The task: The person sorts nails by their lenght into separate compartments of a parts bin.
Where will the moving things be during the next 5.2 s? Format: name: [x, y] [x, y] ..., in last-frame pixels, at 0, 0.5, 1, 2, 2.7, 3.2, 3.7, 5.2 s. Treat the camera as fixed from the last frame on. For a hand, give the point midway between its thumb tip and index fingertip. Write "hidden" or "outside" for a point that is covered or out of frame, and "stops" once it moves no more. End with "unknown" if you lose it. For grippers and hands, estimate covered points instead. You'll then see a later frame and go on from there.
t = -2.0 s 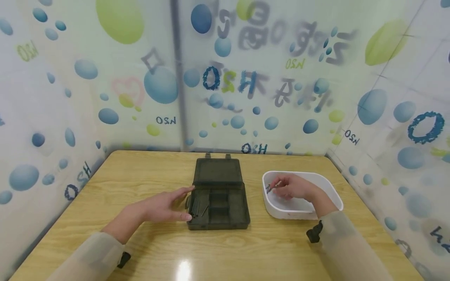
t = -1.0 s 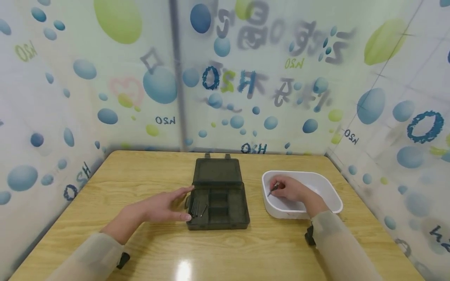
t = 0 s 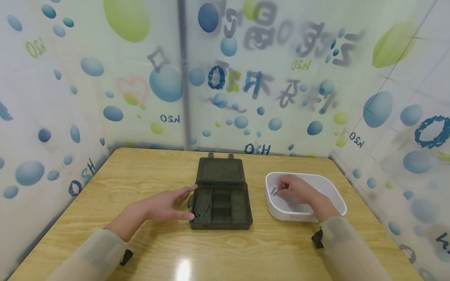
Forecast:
long metal nail: [278, 190] [274, 175] [246, 175] [213, 193] [208, 199] hidden hidden hidden
right hand: [275, 192] [272, 181] [241, 178] [210, 189] [204, 195] [204, 194] [233, 181] [275, 192]

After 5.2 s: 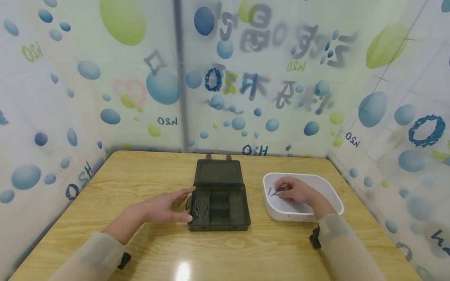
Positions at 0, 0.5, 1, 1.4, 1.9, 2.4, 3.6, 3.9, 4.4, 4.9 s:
long metal nail: hidden hidden hidden hidden [277, 188] [278, 183] [245, 172] [234, 177] [219, 187] [208, 195]
right hand: [273, 193] [273, 194] [274, 194] [274, 192] [275, 189] [274, 183] [241, 176] [230, 179] [216, 183] [205, 193]

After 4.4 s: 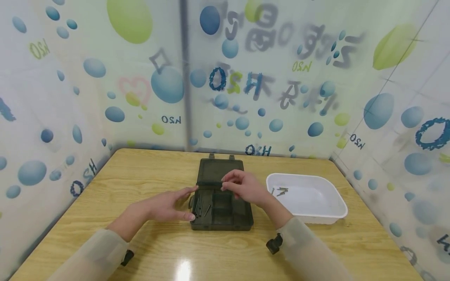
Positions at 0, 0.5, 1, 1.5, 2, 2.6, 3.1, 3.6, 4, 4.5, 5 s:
long metal nail: [222, 187] [211, 195] [209, 199] hidden hidden hidden hidden hidden hidden hidden hidden
right hand: [219, 183] [208, 192] [205, 195] [205, 195] [219, 187] [268, 177] [278, 190] [278, 195] [278, 194] [277, 191] [280, 185]

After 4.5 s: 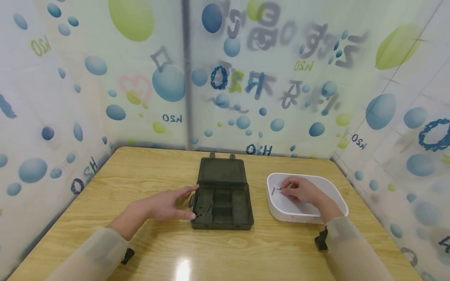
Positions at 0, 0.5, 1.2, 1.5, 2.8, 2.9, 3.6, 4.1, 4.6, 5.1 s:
short metal nail: [281, 189] [283, 185] [267, 181] [256, 187] [234, 207] stops
right hand: [278, 191] [280, 185] [265, 183] [254, 186] [243, 193] [247, 190] [278, 186] [283, 194] stops

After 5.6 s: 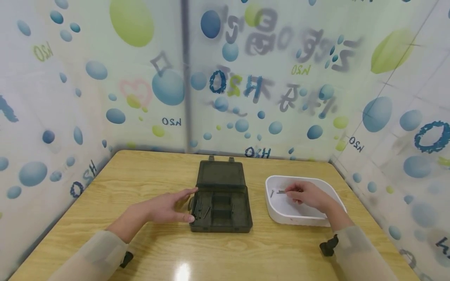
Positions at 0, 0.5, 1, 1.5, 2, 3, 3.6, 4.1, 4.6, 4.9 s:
short metal nail: [283, 192] [276, 189] [263, 188] [252, 190] [244, 194] [234, 210] stops
right hand: [282, 194] [273, 191] [258, 190] [247, 190] [240, 196] [252, 188] [275, 184] [280, 195] stops

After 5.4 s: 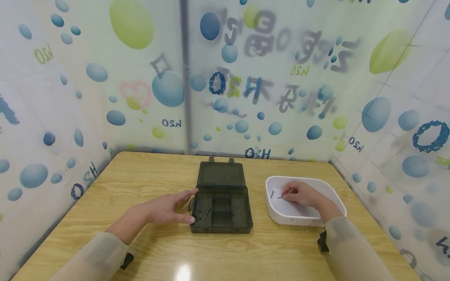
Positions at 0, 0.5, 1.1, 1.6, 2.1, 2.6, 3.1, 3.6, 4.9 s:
short metal nail: [285, 194] [286, 194] [287, 194] [286, 193] [282, 186] [265, 189] [250, 196] [244, 200] [235, 216]
right hand: [279, 197] [280, 196] [281, 198] [281, 197] [277, 188] [261, 189] [246, 197] [240, 201] [279, 193]

